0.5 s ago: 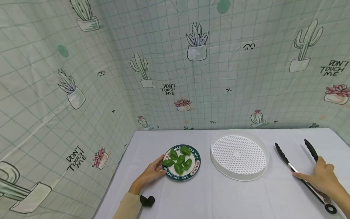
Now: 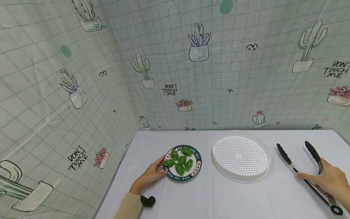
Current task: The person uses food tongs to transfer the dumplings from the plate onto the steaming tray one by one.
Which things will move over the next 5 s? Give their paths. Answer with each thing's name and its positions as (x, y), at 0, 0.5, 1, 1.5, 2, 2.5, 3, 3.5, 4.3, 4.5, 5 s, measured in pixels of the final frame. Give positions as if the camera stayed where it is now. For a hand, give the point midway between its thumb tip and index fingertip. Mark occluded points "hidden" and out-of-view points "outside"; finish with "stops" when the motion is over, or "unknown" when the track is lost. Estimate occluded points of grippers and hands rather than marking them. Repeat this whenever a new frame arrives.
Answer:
metal tongs with black tips: (314, 178) (313, 176) (307, 172) (293, 168) (271, 165) (242, 168) (223, 175) (215, 182) (211, 180) stops
right hand: (311, 167) (310, 162) (301, 156) (287, 153) (265, 153) (234, 157) (215, 165) (208, 173) (204, 172) stops

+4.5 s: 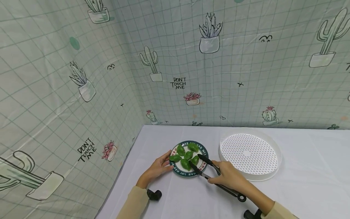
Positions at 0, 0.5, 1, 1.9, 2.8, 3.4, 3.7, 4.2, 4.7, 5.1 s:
metal tongs with black tips: (217, 178) (218, 178) (221, 175) (247, 163) (252, 159) (251, 162) (251, 161) (245, 162) (230, 169) (219, 177)
green dumpling: (195, 161) (195, 160) (197, 155) (222, 139) (231, 140) (229, 144) stops
right hand: (210, 169) (211, 169) (214, 165) (238, 152) (245, 151) (245, 154) (245, 153) (237, 153) (222, 159) (212, 167)

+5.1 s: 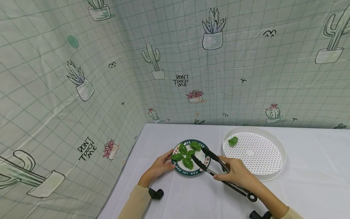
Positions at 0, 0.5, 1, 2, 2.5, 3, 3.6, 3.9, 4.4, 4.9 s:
metal tongs with black tips: (224, 174) (218, 180) (213, 181) (209, 180) (211, 181) (221, 180) (239, 176) (246, 174) (256, 174) (255, 172)
green dumpling: (188, 164) (188, 164) (188, 164) (187, 163) (187, 162) (195, 157) (211, 150) (219, 146) (229, 148) (229, 150)
right hand: (216, 165) (209, 170) (205, 171) (202, 172) (203, 171) (212, 169) (228, 164) (236, 161) (246, 162) (245, 162)

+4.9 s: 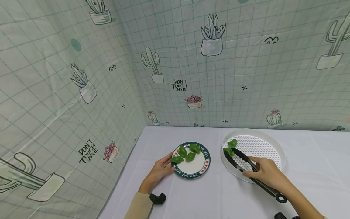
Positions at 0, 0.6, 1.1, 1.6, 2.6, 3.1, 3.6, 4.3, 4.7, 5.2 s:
metal tongs with black tips: (254, 173) (254, 172) (254, 170) (240, 168) (212, 175) (210, 175) (210, 175) (221, 177) (232, 177) (251, 177)
green dumpling: (190, 157) (190, 157) (190, 157) (190, 157) (190, 157) (190, 157) (189, 157) (196, 155) (205, 153) (221, 150)
right hand: (244, 164) (245, 163) (245, 160) (231, 158) (206, 167) (204, 167) (204, 167) (213, 167) (223, 166) (239, 165)

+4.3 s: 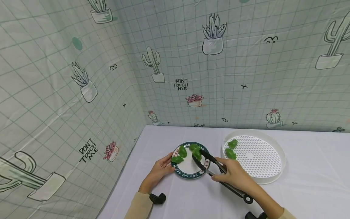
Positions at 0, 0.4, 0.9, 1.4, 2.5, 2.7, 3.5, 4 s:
metal tongs with black tips: (221, 176) (233, 176) (251, 176) (265, 174) (271, 169) (268, 166) (230, 163) (218, 162)
green dumpling: (197, 155) (206, 152) (222, 149) (236, 147) (242, 150) stops
right hand: (214, 166) (224, 165) (240, 164) (254, 163) (260, 160) (258, 156) (222, 155) (212, 154)

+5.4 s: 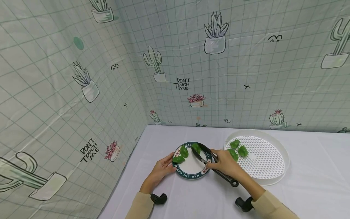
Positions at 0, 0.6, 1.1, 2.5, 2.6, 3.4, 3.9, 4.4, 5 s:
metal tongs with black tips: (214, 164) (227, 162) (248, 158) (273, 163) (273, 162) (229, 162) (211, 165) (206, 165) (203, 168)
green dumpling: (196, 148) (205, 143) (225, 138) (251, 143) stops
right hand: (209, 156) (220, 152) (240, 150) (266, 155) (265, 153) (221, 154) (205, 156) (201, 157) (197, 159)

